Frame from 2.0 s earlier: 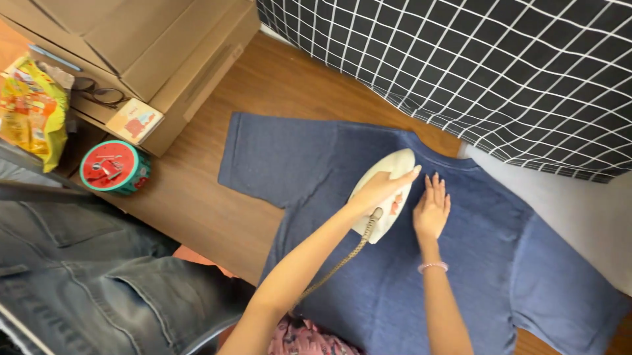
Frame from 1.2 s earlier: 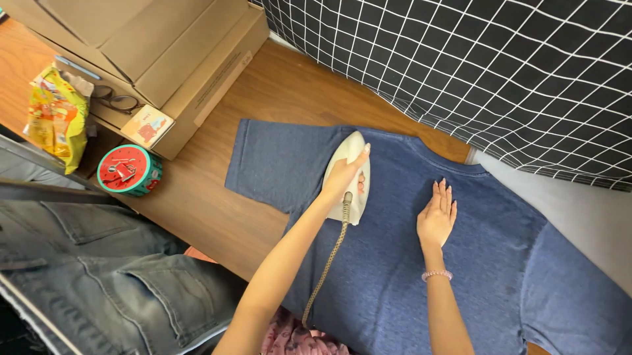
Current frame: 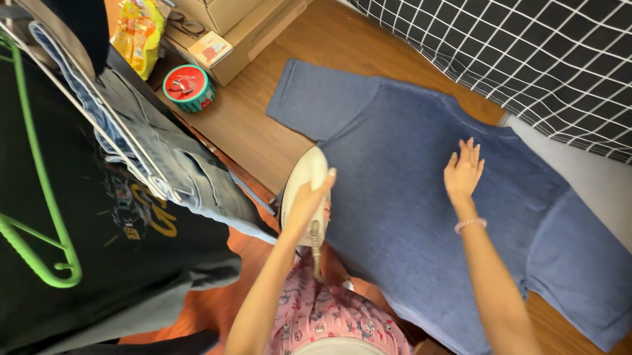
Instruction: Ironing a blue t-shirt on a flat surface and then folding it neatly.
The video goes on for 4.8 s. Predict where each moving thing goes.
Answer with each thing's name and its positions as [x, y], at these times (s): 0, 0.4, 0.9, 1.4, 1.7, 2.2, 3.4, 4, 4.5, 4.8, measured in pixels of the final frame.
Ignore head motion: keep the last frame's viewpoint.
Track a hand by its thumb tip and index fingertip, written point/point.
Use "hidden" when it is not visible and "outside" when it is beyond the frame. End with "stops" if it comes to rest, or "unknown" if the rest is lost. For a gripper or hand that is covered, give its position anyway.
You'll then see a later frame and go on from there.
white clothes iron: [306, 195] [401, 246] [295, 208] [323, 203] [367, 216] [350, 223] [487, 335] outside outside outside
left hand: [337, 175]/[331, 190] [441, 240]/[427, 247] [304, 191]/[299, 202] [351, 193]/[333, 196] [370, 205]/[369, 208] [333, 179]/[332, 161] [453, 270]/[457, 246] outside/[550, 332] [541, 353]/[554, 340] [521, 346]/[532, 331]
right hand: [455, 157]/[460, 143] [454, 228]/[457, 210] [455, 226]/[458, 209] [388, 219]/[372, 216] [382, 211]/[379, 210] [347, 211]/[357, 208] [519, 345]/[515, 341] outside outside outside

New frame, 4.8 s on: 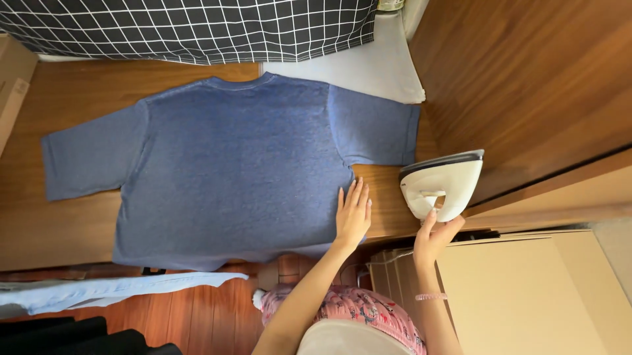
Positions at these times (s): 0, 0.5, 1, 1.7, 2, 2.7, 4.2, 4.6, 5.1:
blue t-shirt: [237, 176] [237, 176] [246, 170] [246, 156] [253, 158] [247, 142] [229, 144] [236, 154] [235, 149]
left hand: [369, 200]/[368, 185] [288, 187]/[276, 175] [213, 161]/[199, 150] [196, 116]/[184, 104] [193, 103]/[184, 93] [185, 85]/[176, 75] [289, 107]/[287, 93] stops
right hand: [435, 211]/[451, 208] [340, 173]/[342, 164] [305, 159]/[312, 144] [302, 110]/[309, 104] [305, 97]/[311, 83] [293, 82]/[304, 68] [394, 104]/[409, 94] [406, 112]/[429, 121] [414, 97]/[425, 95]

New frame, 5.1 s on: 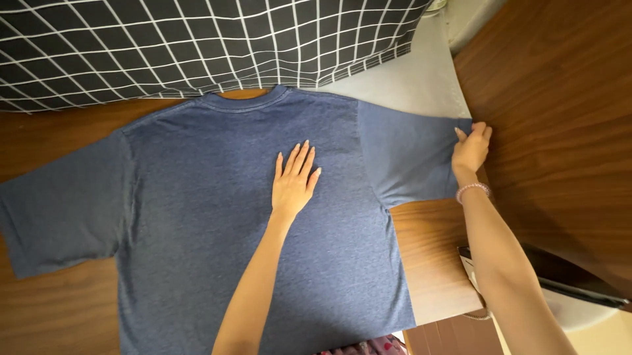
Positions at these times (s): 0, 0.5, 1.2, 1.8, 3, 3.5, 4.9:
blue t-shirt: [252, 227] [253, 225] [253, 225] [253, 225] [256, 266] [250, 276] [248, 232]
left hand: [319, 171]/[314, 149] [315, 169]/[311, 148] [265, 225]/[252, 207] [150, 284]/[133, 271] outside [47, 307]/[66, 297] [191, 222]/[169, 209]
right hand: [458, 130]/[472, 130] [338, 162]/[346, 138] [284, 225]/[284, 204] [368, 228]/[374, 210] [409, 284]/[413, 292] [420, 217]/[429, 200] [358, 194]/[374, 173]

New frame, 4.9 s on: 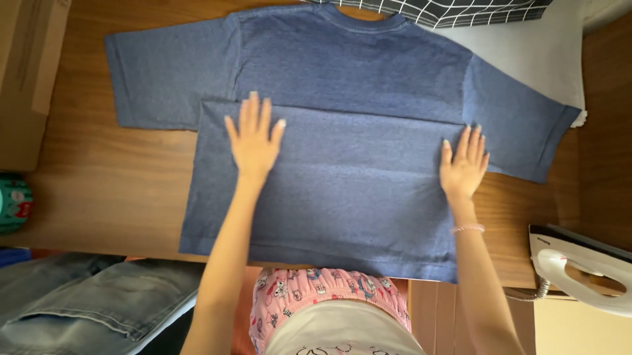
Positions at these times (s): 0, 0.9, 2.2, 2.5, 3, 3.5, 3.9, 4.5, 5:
left hand: [283, 122]/[268, 102] [219, 175]/[194, 165] [330, 132]/[316, 113] [340, 137]/[332, 115] [347, 141]/[339, 119] [368, 151]/[366, 130] [362, 150]/[363, 129] [358, 194]/[350, 173] [359, 195]/[350, 174]
right hand: [444, 144]/[467, 129] [400, 151]/[412, 132] [373, 142]/[386, 123] [383, 142]/[394, 122] [407, 153]/[417, 133] [465, 202]/[488, 195] [395, 181]/[415, 161] [389, 221]/[405, 200] [421, 196]/[438, 178]

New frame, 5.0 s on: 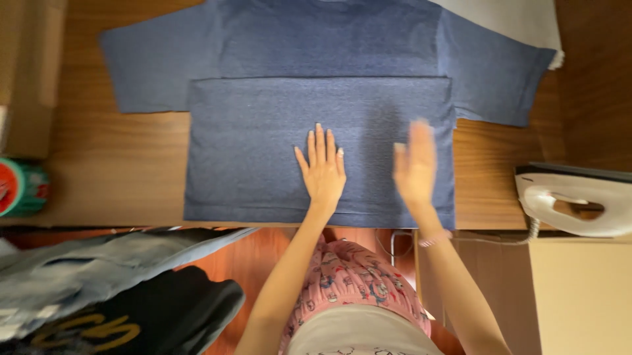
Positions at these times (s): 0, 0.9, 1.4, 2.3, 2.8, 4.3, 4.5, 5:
white clothes iron: [575, 201] [575, 201] [575, 201] [575, 201] [575, 201] [575, 201] [575, 201] [568, 186]
left hand: [340, 151]/[330, 131] [330, 127]/[321, 104] [207, 112]/[194, 95] [236, 132]/[221, 115] [271, 103]/[254, 86] [355, 149]/[349, 143] [396, 152]/[390, 146] [429, 170]/[422, 179]
right hand: [399, 145]/[412, 124] [372, 140]/[383, 118] [374, 140]/[387, 119] [395, 105]/[410, 86] [362, 131]/[370, 112] [500, 190]/[478, 190] [522, 226]/[519, 224] [548, 208]/[555, 213]

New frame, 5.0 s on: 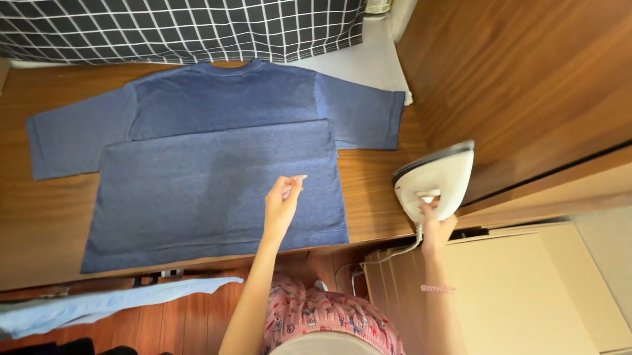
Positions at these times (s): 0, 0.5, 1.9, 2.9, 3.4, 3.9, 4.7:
white clothes iron: [434, 183] [350, 195] [291, 171] [259, 181] [348, 180] [250, 187] [346, 171]
left hand: [303, 181]/[300, 189] [262, 180]/[266, 186] [220, 142]/[211, 125] [212, 140]/[213, 128] [217, 143]/[210, 127] [199, 142]/[202, 125] [215, 142]/[211, 129]
right hand: [419, 202]/[425, 206] [330, 183]/[330, 179] [260, 134]/[257, 137] [221, 148]/[229, 148] [323, 138]/[320, 139] [206, 156]/[217, 156] [322, 129]/[318, 130]

